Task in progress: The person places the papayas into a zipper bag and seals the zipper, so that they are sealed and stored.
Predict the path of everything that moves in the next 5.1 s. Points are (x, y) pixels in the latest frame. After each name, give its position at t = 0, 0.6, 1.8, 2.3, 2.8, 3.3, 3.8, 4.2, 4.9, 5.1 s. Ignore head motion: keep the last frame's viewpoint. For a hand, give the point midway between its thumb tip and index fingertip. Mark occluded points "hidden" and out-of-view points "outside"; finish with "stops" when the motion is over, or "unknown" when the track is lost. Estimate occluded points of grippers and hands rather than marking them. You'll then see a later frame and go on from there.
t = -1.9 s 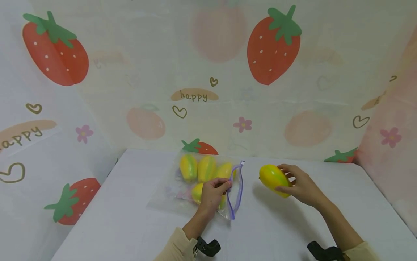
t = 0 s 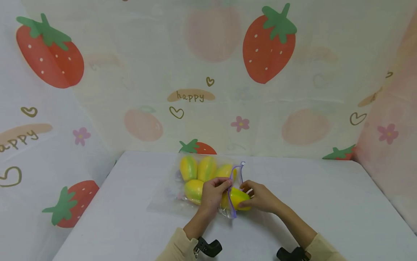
yellow papaya: (237, 199) (231, 199) (216, 199) stops
left hand: (227, 176) (227, 174) (227, 175) (227, 175) (226, 176) (227, 177) (227, 178) (228, 179) (236, 190) (239, 197)
right hand: (234, 193) (234, 191) (230, 187) (236, 183) (240, 177) (242, 170) (240, 165) (237, 164) (240, 162) (241, 160)

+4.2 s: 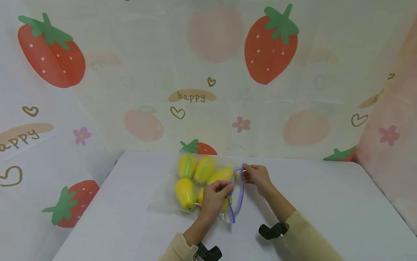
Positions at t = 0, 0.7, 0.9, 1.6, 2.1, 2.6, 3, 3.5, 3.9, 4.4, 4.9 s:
left hand: (229, 180) (237, 191) (240, 198) (247, 202) (240, 168) (241, 155) (237, 149) (241, 152) stops
right hand: (238, 165) (241, 162) (242, 161) (244, 160) (243, 159) (243, 158) (241, 156) (240, 157) (239, 157) (239, 163) (240, 157)

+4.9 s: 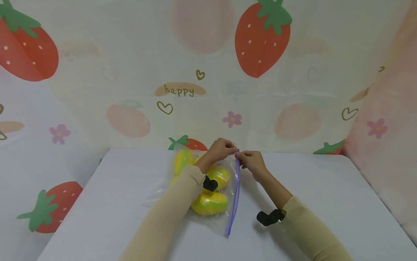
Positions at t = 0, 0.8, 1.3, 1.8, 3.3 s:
clear bag with purple zipper: (197, 188) (198, 185) (198, 184) (197, 183) (206, 189)
left hand: (233, 148) (226, 141) (226, 144) (224, 139) (228, 146)
right hand: (232, 153) (227, 163) (229, 170) (230, 211) (239, 216)

